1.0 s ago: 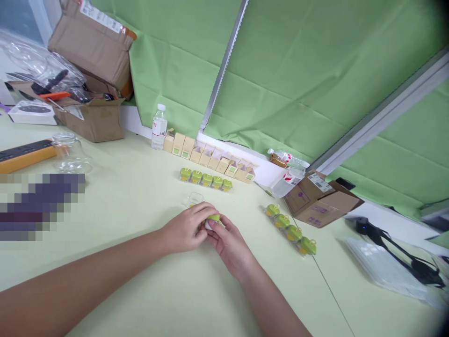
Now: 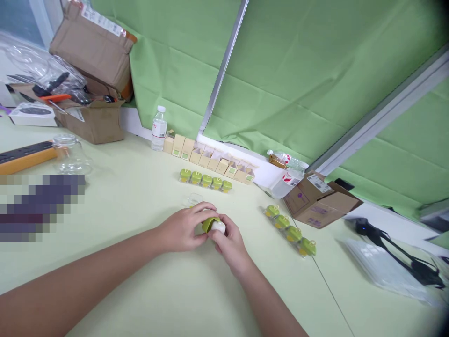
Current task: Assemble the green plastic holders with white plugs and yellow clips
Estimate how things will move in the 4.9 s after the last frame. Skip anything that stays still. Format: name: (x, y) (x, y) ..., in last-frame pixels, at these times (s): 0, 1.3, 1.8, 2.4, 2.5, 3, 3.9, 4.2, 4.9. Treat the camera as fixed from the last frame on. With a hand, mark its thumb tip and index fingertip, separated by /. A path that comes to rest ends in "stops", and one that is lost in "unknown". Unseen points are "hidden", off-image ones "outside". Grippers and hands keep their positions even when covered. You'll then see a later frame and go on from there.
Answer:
green plastic holder: (209, 225) (206, 206) (208, 220) (212, 235) (212, 237) (212, 237) (212, 237) (212, 237) (214, 239)
white plug: (219, 227) (219, 216) (224, 213) (219, 212) (218, 212) (217, 215) (222, 213) (229, 211) (223, 216)
left hand: (204, 233)/(222, 219) (210, 215)/(212, 198) (212, 230)/(213, 217) (213, 235)/(210, 226) (210, 220)/(209, 218) (208, 213)/(210, 215) (155, 169)/(155, 162) (150, 164)/(152, 159) (210, 253)/(220, 235)
right hand: (211, 232)/(210, 221) (216, 223)/(219, 211) (223, 215)/(224, 208) (219, 218)/(221, 207) (218, 218)/(221, 207) (215, 222)/(219, 211) (219, 217)/(225, 209) (226, 213)/(230, 208) (222, 219)/(223, 212)

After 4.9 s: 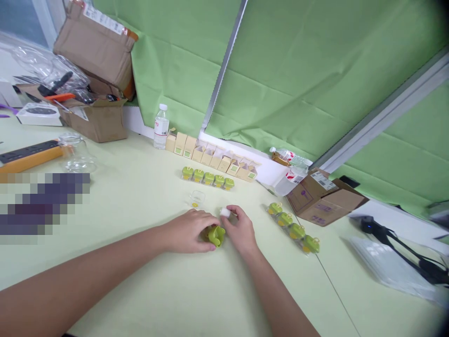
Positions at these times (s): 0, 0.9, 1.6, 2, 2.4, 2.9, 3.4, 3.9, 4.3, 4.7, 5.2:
green plastic holder: (217, 236) (214, 216) (220, 218) (219, 219) (219, 221) (215, 221) (211, 211) (209, 207) (210, 208) (213, 221) (212, 222)
yellow loop clip: hidden hidden (213, 215) (212, 217) (214, 216) (218, 215) (221, 214) (222, 212) (225, 212) (221, 213) (217, 214)
left hand: (213, 249)/(222, 232) (208, 221)/(219, 214) (209, 215)/(218, 216) (209, 215)/(215, 220) (207, 220)/(217, 218) (212, 231)/(222, 217) (209, 221)/(218, 205) (207, 217)/(212, 201) (206, 216)/(213, 200) (205, 226)/(219, 214) (205, 225)/(219, 215)
right hand: (224, 217)/(225, 209) (219, 219)/(215, 218) (218, 216)/(215, 214) (216, 218)/(213, 216) (217, 217)/(215, 220) (217, 220)/(221, 225) (225, 211)/(228, 217) (222, 213)/(224, 210) (223, 213)/(224, 209) (219, 223)/(211, 222) (218, 223)/(211, 225)

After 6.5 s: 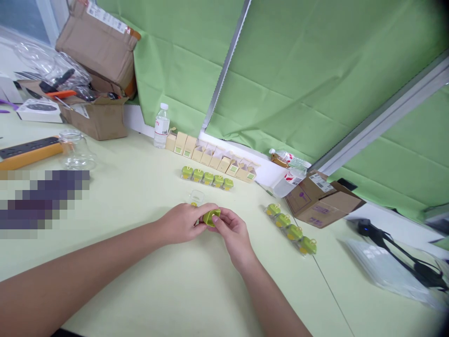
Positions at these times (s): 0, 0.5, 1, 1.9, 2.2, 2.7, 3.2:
green plastic holder: (212, 218) (213, 221) (213, 221) (214, 220) (221, 220) (207, 219) (200, 218)
left hand: (204, 223)/(217, 210) (204, 227)/(221, 213) (206, 228)/(221, 213) (202, 209)/(209, 203) (214, 231)/(222, 208) (205, 226)/(214, 215) (203, 229)/(207, 211)

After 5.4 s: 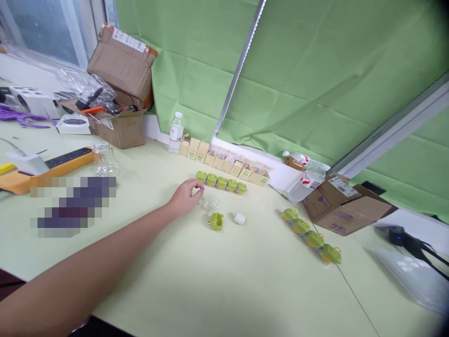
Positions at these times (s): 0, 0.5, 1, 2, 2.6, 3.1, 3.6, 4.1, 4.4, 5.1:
left hand: (200, 191)/(203, 191) (200, 191)/(203, 191) (201, 189)/(203, 189) (217, 217)/(224, 209) (221, 222)/(232, 209) (219, 221)/(233, 214) (219, 222)/(232, 215) (218, 221)/(233, 214) (217, 222)/(232, 215) (221, 226)/(234, 221)

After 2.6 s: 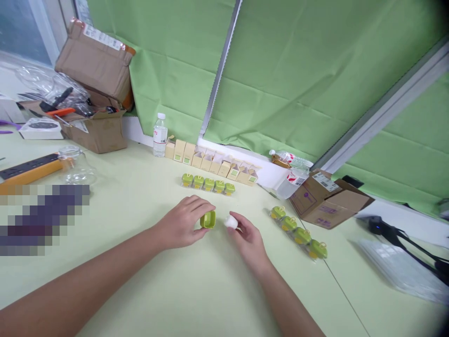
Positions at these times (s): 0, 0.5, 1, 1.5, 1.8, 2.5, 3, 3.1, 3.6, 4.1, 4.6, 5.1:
green plastic holder: (208, 220) (209, 223) (210, 223) (209, 222) (210, 222) (210, 228) (210, 230) (210, 231) (208, 231) (215, 224) (213, 229) (210, 234)
white plug: (232, 222) (226, 227) (225, 228) (230, 227) (229, 228) (221, 228) (219, 229) (219, 229) (217, 231) (223, 226) (221, 230) (217, 232)
left hand: (206, 226)/(217, 212) (204, 226)/(217, 218) (204, 227)/(217, 218) (203, 226)/(217, 217) (202, 227)/(217, 218) (206, 231)/(219, 224) (207, 231)/(221, 224) (206, 232)/(221, 225) (211, 236)/(220, 228) (220, 233)/(221, 210) (220, 222)/(223, 224) (219, 220)/(221, 229)
right hand: (229, 226)/(230, 213) (228, 230)/(224, 220) (228, 231)/(224, 221) (230, 230)/(226, 216) (224, 231)/(232, 224) (221, 235)/(221, 220) (220, 233)/(218, 218) (219, 235)/(218, 218) (217, 237)/(220, 227) (223, 230)/(225, 225) (220, 233)/(224, 227) (216, 238)/(218, 227)

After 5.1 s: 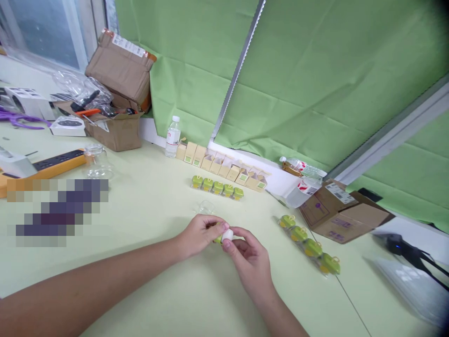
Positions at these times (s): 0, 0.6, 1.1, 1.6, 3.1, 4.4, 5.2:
green plastic holder: (219, 238) (220, 240) (220, 237) (215, 231) (208, 203) (223, 240) (221, 241)
yellow loop clip: hidden hidden hidden hidden (208, 199) (224, 235) (226, 239)
clear plastic cup base: (204, 209) (204, 209) (204, 209) (204, 209) (204, 209) (220, 248) (212, 239)
left hand: (230, 224)/(230, 234) (229, 226)/(234, 228) (230, 222)/(235, 226) (225, 216)/(233, 221) (215, 210)/(213, 196) (227, 256)/(235, 238) (224, 260)/(228, 243)
right hand: (226, 242)/(228, 232) (227, 242)/(229, 232) (231, 239)/(236, 232) (235, 238)/(241, 224) (231, 245)/(227, 234) (222, 254)/(221, 235) (224, 242)/(221, 238)

